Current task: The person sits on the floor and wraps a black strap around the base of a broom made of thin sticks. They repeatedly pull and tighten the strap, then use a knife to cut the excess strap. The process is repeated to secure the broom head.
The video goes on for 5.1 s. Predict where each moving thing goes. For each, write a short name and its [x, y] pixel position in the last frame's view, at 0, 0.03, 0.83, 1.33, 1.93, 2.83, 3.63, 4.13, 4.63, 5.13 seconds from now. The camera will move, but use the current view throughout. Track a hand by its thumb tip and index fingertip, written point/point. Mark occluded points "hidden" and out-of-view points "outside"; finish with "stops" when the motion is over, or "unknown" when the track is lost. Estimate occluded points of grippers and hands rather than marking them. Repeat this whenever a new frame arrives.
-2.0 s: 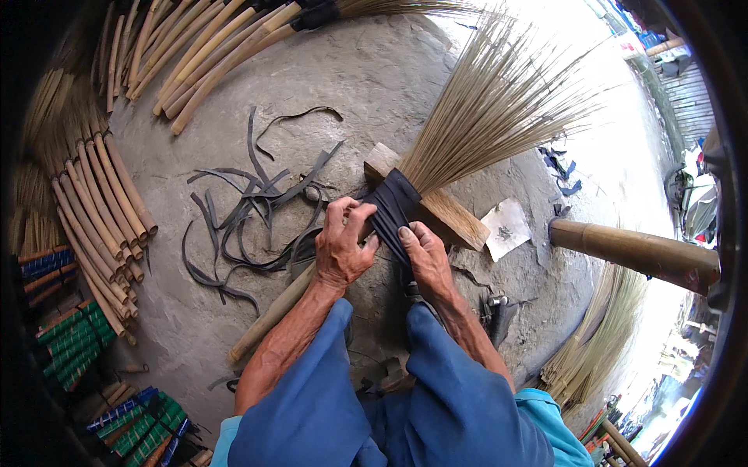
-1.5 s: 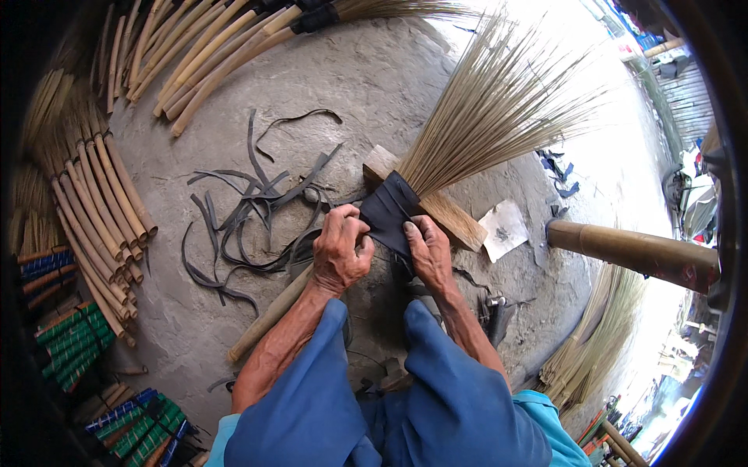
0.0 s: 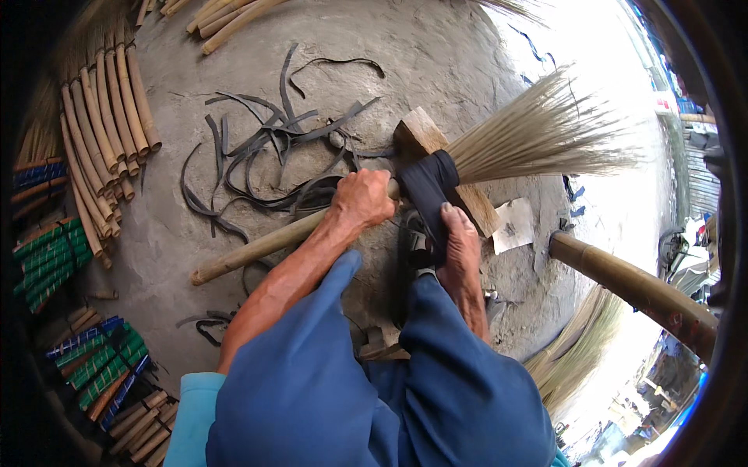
stick broom with bamboo handle: [442, 170] [443, 169] [438, 152] [437, 156] [447, 175] [448, 167] [437, 152] [434, 148] [444, 167] [446, 165]
wide black strap: [428, 187] [427, 185] [421, 166] [421, 169] [433, 180] [431, 179] [423, 162] [422, 161] [430, 175] [429, 176]
left hand: [391, 196]/[380, 181] [391, 194]/[381, 178] [399, 189]/[394, 145] [395, 191]/[399, 177] [395, 211]/[388, 190] [403, 194]/[408, 186] [393, 192]/[379, 169] [394, 189]/[377, 170] [399, 201]/[388, 167] [398, 197]/[404, 183]
right hand: [445, 202]/[438, 210] [441, 199]/[436, 210] [431, 180]/[425, 188] [437, 183]/[431, 186] [429, 185]/[438, 210] [439, 201]/[435, 215] [432, 176]/[427, 185] [434, 184]/[432, 201] [437, 192]/[441, 202] [427, 203]/[432, 202]

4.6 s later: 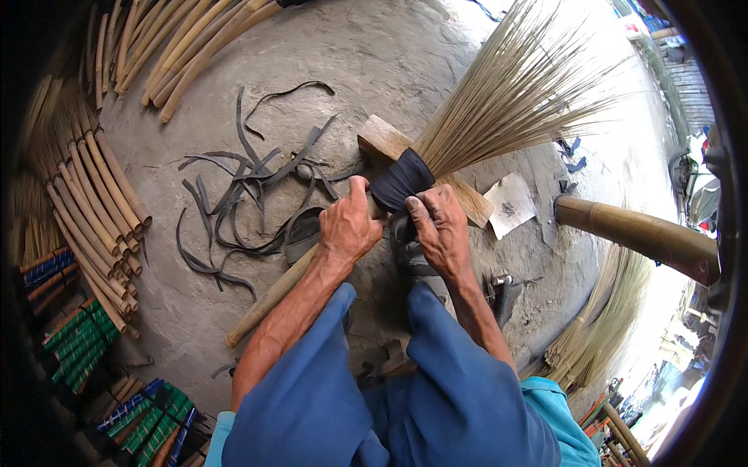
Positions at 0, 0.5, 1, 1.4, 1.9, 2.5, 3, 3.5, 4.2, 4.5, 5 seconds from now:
stick broom with bamboo handle: [415, 169] [415, 168] [416, 169] [415, 167] [414, 171] [412, 171] [401, 158] [405, 159] [416, 170] [422, 177] [423, 172]
wide black strap: [401, 183] [400, 184] [399, 188] [399, 184] [398, 183] [397, 188] [388, 173] [391, 180] [400, 185] [407, 188] [404, 192]
left hand: [381, 215]/[361, 185] [375, 214]/[376, 199] [371, 218]/[374, 209] [371, 214]/[371, 202] [374, 218]/[359, 193] [380, 216]/[363, 203] [370, 206]/[348, 175] [368, 207]/[370, 194] [380, 216]/[367, 196] [380, 221]/[364, 207] [379, 217]/[365, 205]
right hand: [411, 199]/[420, 207] [405, 213]/[411, 210] [411, 207]/[409, 211] [406, 205]/[409, 213] [395, 198]/[405, 210] [402, 207]/[401, 222] [390, 191]/[397, 208] [407, 206]/[402, 208] [395, 204]/[406, 218] [390, 204]/[399, 225] [415, 201]/[408, 212]

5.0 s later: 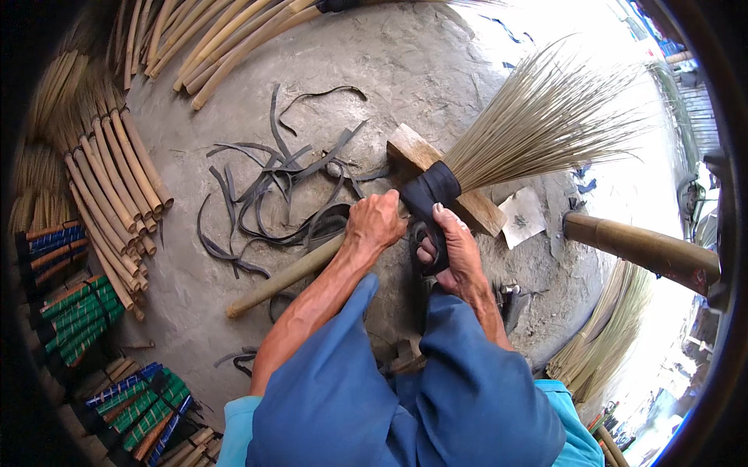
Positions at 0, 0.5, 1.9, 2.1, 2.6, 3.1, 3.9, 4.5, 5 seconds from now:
stick broom with bamboo handle: [444, 180] [439, 169] [450, 184] [451, 186] [453, 183] [452, 178] [445, 176] [438, 164] [437, 160]
wide black strap: [429, 194] [423, 182] [436, 192] [437, 192] [435, 193] [437, 186] [431, 186] [428, 171] [424, 171]
left hand: [401, 219]/[388, 206] [403, 203]/[389, 174] [414, 221]/[402, 207] [407, 222]/[399, 207] [405, 216]/[396, 205] [413, 216]/[403, 191] [405, 214]/[397, 183] [401, 162]/[394, 167] [391, 156]/[388, 164]
right hand: [438, 203]/[431, 214] [421, 202]/[425, 222] [424, 206]/[435, 221] [420, 204]/[435, 222] [437, 203]/[437, 214] [425, 200]/[439, 216] [420, 205]/[427, 217] [413, 192]/[417, 205] [416, 190]/[415, 209]

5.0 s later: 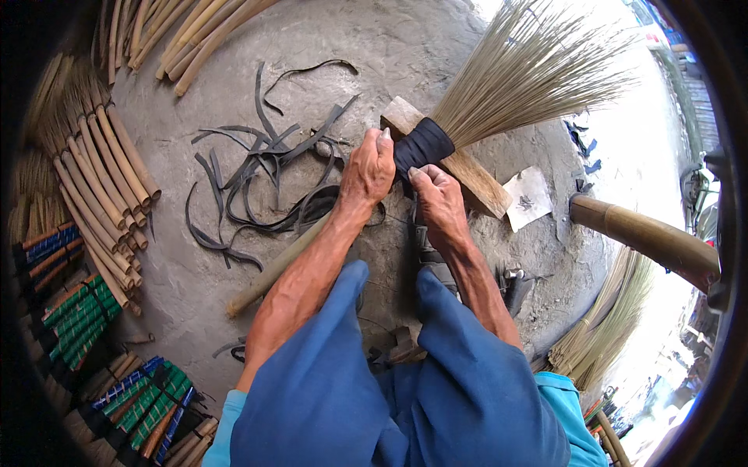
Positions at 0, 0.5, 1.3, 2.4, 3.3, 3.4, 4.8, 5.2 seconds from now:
left hand: [384, 133]/[382, 141] [391, 143]/[383, 139] [404, 140]/[398, 134] [413, 166]/[395, 141] [421, 169]/[399, 143] stops
right hand: [412, 170]/[412, 190] [408, 170]/[406, 185] [425, 171]/[425, 181] [505, 214]/[506, 215] [514, 214]/[517, 211] [515, 214]/[518, 211] [516, 210]/[518, 201] [520, 205]/[523, 200]

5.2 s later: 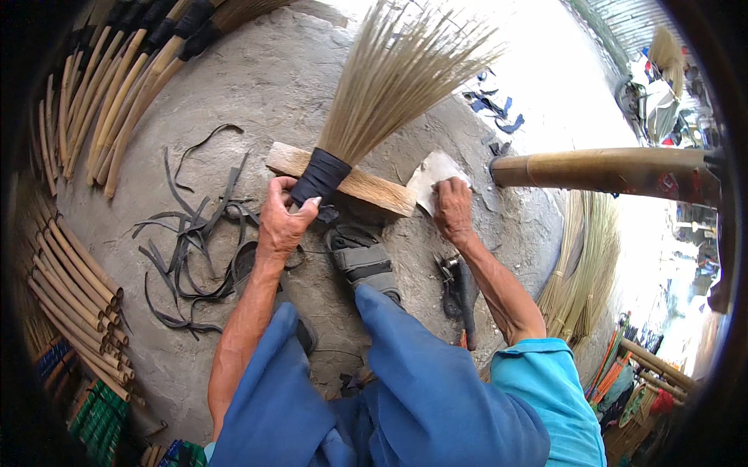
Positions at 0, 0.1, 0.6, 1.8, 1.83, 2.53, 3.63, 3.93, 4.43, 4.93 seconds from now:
black-handled hammer: [465, 297] [465, 297] [465, 297] [465, 297] [465, 297] hidden [464, 283] [465, 279] [334, 231] [287, 225]
small nail: hidden hidden [457, 184] [327, 193] [327, 193] [315, 190] stops
right hand: [439, 193]/[440, 187] [444, 189]/[445, 185] [459, 185]/[461, 183] [328, 192]/[337, 191] [328, 192]/[337, 191] [314, 192]/[329, 188] [459, 295]/[472, 283] [470, 287]/[480, 275] [373, 234]/[379, 213] [361, 219]/[365, 200]

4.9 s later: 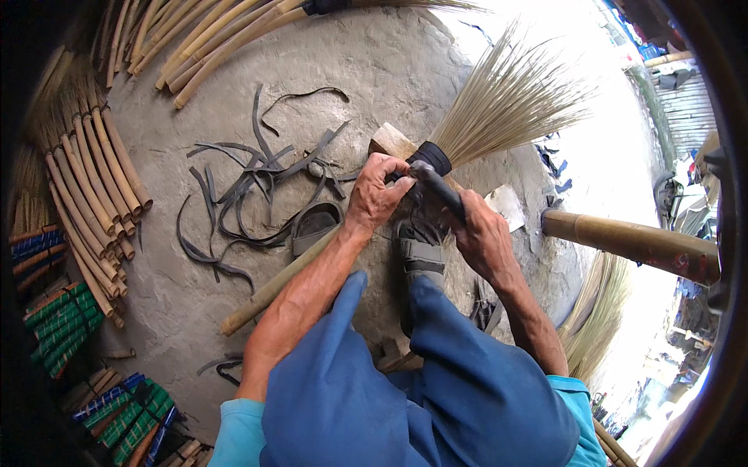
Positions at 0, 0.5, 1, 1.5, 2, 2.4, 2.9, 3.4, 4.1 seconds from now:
wide black strap: [428, 161] [420, 166] [416, 169] [419, 170] [420, 166] [421, 166] [421, 173] stops
black-handled hammer: [442, 190] [449, 183] [452, 187] [459, 189] [442, 192] [439, 196] hidden hidden [474, 302]
left hand: [412, 180]/[408, 171] [415, 183]/[400, 160] [416, 188]/[401, 159] [414, 192]/[398, 158] [413, 191]/[395, 158] [419, 189]/[395, 158] [381, 214]/[377, 191] [367, 221]/[363, 196] [373, 230]/[359, 192]
right hand: [450, 216]/[459, 202] [462, 212]/[467, 198] [453, 219]/[461, 201] [453, 216]/[460, 203] [454, 215]/[459, 202] [456, 221]/[459, 204] [476, 284]/[480, 277] [480, 251]/[445, 260] [458, 224]/[471, 191]

